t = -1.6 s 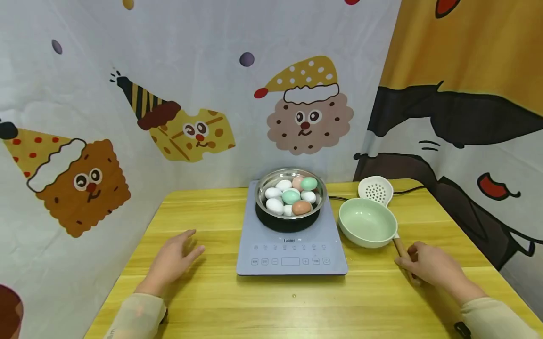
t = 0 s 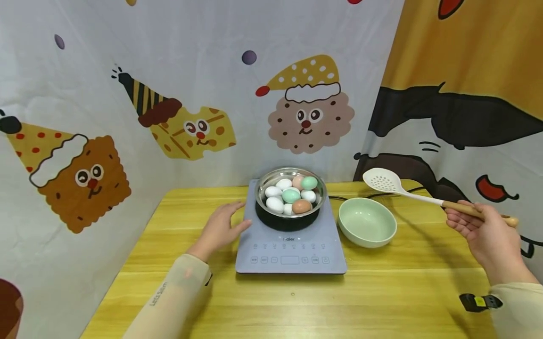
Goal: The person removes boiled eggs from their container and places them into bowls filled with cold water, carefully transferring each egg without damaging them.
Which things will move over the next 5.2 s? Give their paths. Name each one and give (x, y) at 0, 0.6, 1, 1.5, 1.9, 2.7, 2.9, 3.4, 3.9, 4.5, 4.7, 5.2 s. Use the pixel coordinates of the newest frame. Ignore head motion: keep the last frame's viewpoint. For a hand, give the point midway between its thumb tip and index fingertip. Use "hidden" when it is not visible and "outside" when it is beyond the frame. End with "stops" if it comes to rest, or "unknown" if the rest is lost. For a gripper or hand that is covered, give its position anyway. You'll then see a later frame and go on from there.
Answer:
white slotted spoon with wooden handle: (428, 200) (406, 185) (376, 180) (355, 183) (354, 180) (343, 184) (343, 187) (346, 193) (373, 194) (427, 217) (425, 224) (417, 227)
brown egg: (301, 206) (301, 206) (301, 206) (301, 206) (300, 205) (285, 207) (283, 206) (282, 201) (303, 191) (352, 206) (354, 215) (353, 225)
left hand: (248, 214) (246, 253) (245, 262) stops
right hand: (468, 200) (448, 183) (412, 175) (387, 186) (388, 177) (371, 172) (371, 173) (375, 180) (410, 184) (472, 213) (467, 218) (445, 222)

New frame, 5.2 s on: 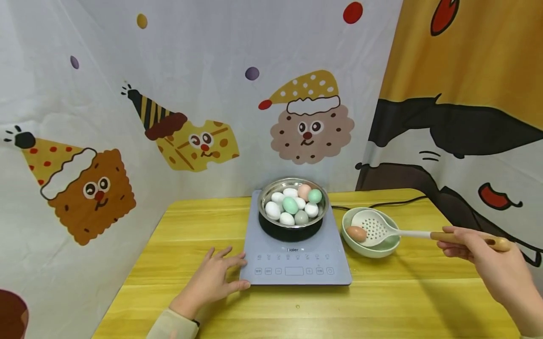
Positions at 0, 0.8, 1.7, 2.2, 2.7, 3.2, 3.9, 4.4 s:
white slotted spoon with wooden handle: (419, 234) (404, 237) (408, 237) (396, 204) (345, 196) (336, 198) (330, 203) (340, 202)
right hand: (448, 230) (422, 266) (425, 273) (426, 234) (370, 212) (357, 213) (354, 213) (365, 194)

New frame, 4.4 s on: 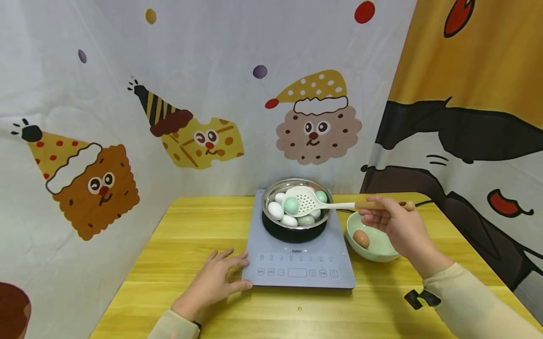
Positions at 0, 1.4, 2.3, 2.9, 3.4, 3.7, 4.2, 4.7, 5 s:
white slotted spoon with wooden handle: (345, 205) (429, 220) (441, 243) (441, 244) (420, 245) (410, 254) (416, 247) (411, 215) (349, 203)
mint green egg: (291, 205) (362, 206) (373, 229) (375, 235) (376, 240) stops
right hand: (372, 197) (475, 221) (486, 243) (479, 245) (436, 267) (423, 296) (428, 287) (451, 226) (381, 219)

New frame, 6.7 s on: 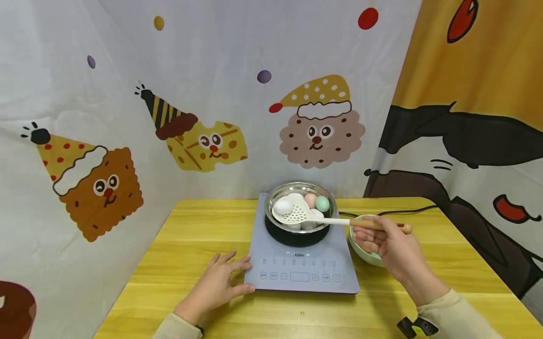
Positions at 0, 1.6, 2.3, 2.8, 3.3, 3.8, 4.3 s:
white slotted spoon with wooden handle: (339, 221) hidden (435, 237) (421, 234) (417, 237) (394, 208) (347, 202)
white egg: (283, 207) hidden (376, 227) (376, 233) (370, 232) stops

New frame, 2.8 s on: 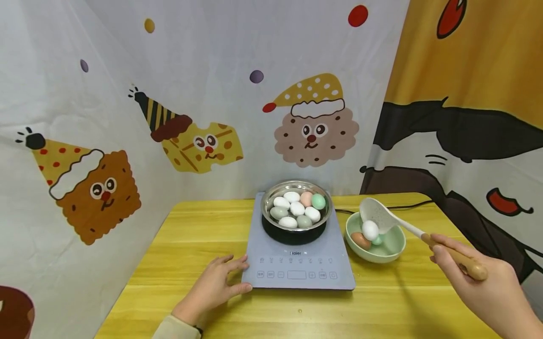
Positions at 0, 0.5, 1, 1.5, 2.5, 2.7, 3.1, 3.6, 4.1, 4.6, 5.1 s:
white slotted spoon with wooden handle: (413, 230) (407, 233) (386, 205) (338, 200) (342, 206) (346, 207) (345, 207) (343, 208) (371, 207) (440, 237) (425, 230)
mint green egg: (318, 201) (318, 201) (318, 201) (318, 201) (301, 218) (292, 219) (291, 219) (293, 203) (307, 201) (363, 226) (359, 224)
right hand: (433, 244) (424, 274) (417, 225) (346, 224) (374, 215) (380, 213) (376, 202) (375, 197) (412, 200) (487, 233) (459, 228)

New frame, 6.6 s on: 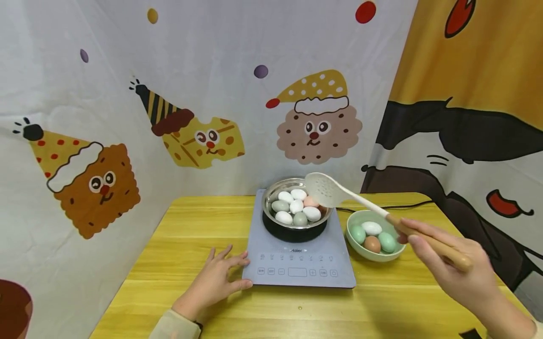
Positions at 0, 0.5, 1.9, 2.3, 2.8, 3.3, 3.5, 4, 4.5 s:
white slotted spoon with wooden handle: (378, 210) (320, 211) (336, 205) (342, 214) (349, 213) (419, 229) (440, 240) (440, 239) (430, 233)
white egg: (283, 218) (283, 218) (283, 216) (284, 210) (290, 207) (345, 214) (363, 222) (372, 224) (370, 229)
right hand: (410, 233) (340, 228) (363, 200) (374, 204) (384, 206) (464, 226) (489, 241) (482, 239) (465, 244)

